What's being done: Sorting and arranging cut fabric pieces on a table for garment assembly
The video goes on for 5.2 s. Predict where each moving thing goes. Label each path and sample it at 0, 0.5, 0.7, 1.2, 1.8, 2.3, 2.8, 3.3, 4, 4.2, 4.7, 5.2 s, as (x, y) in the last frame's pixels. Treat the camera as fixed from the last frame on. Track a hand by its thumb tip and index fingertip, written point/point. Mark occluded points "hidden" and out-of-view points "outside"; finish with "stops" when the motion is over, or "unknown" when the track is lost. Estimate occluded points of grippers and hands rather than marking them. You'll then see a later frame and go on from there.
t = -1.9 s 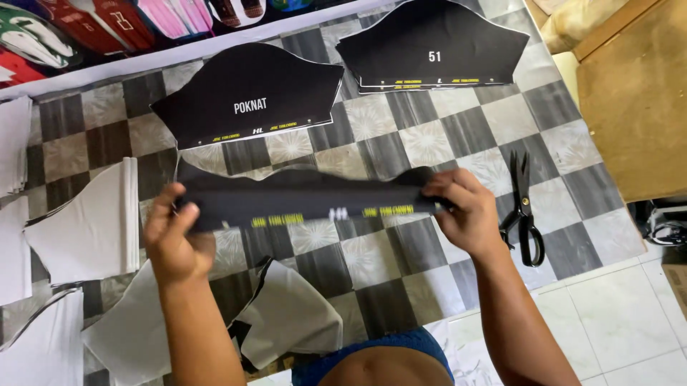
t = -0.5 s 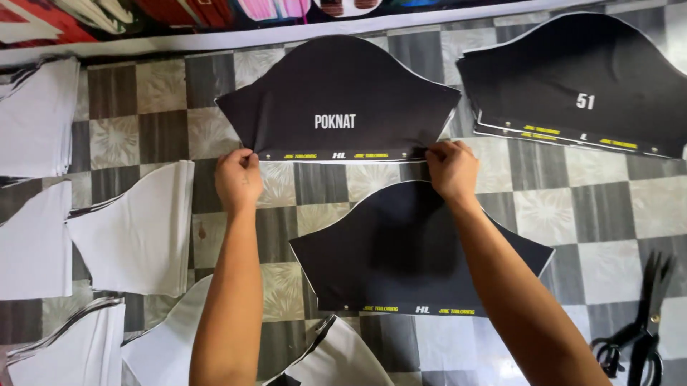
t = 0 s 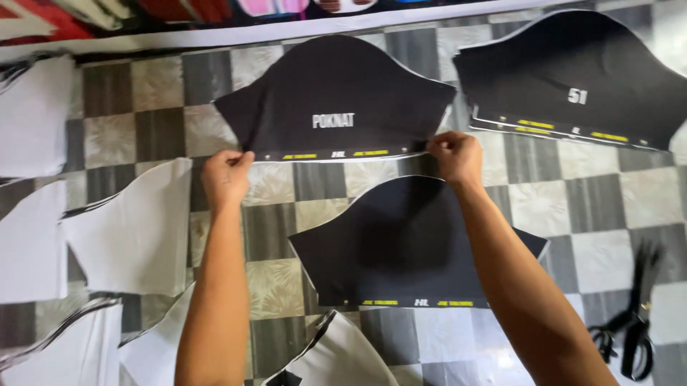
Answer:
black sleeve piece printed POKNAT: (335, 104) (336, 106) (338, 105) (342, 104) (358, 125) (485, 347) outside (430, 276) (425, 271) (427, 272) (424, 270) (420, 263)
left hand: (252, 152)/(244, 154) (385, 166)/(387, 160) (425, 159)/(422, 157) (413, 151)/(418, 150) (353, 174)/(356, 150) (290, 286)/(296, 263) (293, 296)/(297, 282) (310, 272)/(308, 265) (319, 277)/(316, 269) (319, 278)/(316, 269) (319, 280)/(302, 261) (315, 277)/(302, 262)
right hand: (430, 146)/(433, 140) (433, 152)/(436, 145) (428, 160)/(432, 152) (422, 158)/(426, 154) (456, 142)/(454, 146) (620, 309)/(612, 321) (592, 309)/(589, 313) (530, 273)/(531, 273) (506, 287)/(508, 282) (505, 292)/(508, 287) (536, 242)/(541, 231) (526, 237)/(538, 226)

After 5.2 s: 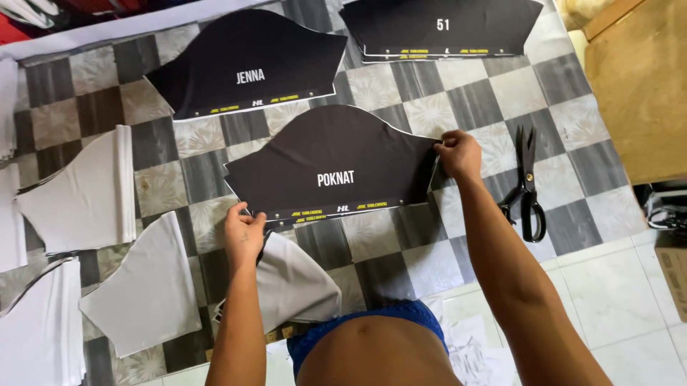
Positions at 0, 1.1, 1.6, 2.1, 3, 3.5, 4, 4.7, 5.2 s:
plain black sleeve piece with white back: hidden hidden hidden hidden (336, 158) (322, 159) (308, 173) (280, 191) (66, 196)
black sleeve piece printed POKNAT: (335, 166) (338, 170) (342, 167) (350, 168) (262, 182) (256, 185) hidden hidden hidden
left hand: (262, 214)/(248, 204) (261, 229)/(258, 223) (335, 211)/(332, 199) (437, 195)/(437, 196) (282, 218)/(282, 215) (267, 230)/(267, 225) (274, 223)/(264, 218) (227, 211)/(226, 198) outside/(1, 175)
right hand: (435, 146)/(443, 136) (437, 147)/(439, 142) (444, 143)/(446, 140) (450, 145)/(454, 140) (274, 162)/(275, 150) (257, 170)/(262, 157) (313, 169)/(320, 158) (301, 195)/(310, 183) (91, 161)/(94, 161)

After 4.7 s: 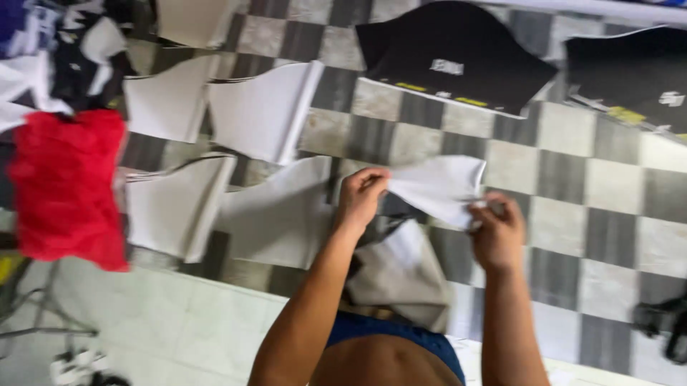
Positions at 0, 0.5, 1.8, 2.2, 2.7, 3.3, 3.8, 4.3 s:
plain black sleeve piece with white back: (438, 188) (257, 103) (261, 116) (261, 115) (257, 109) stops
plain black sleeve piece with white back: (399, 279) (399, 279) (399, 279) (399, 279) (399, 279) (393, 259) (514, 311) (555, 293)
left hand: (383, 183)/(386, 171) (230, 71)/(234, 67) (223, 142)/(224, 135) (286, 169)/(285, 169) (288, 188)/(289, 180) (361, 273)/(374, 241) (356, 273)/(361, 266) (564, 338)/(557, 295)
right hand: (469, 203)/(483, 195) (320, 90)/(324, 90) (320, 93)/(324, 96) (322, 81)/(327, 85) (371, 146)/(374, 145) (385, 278)/(391, 275) outside (673, 323)/outside

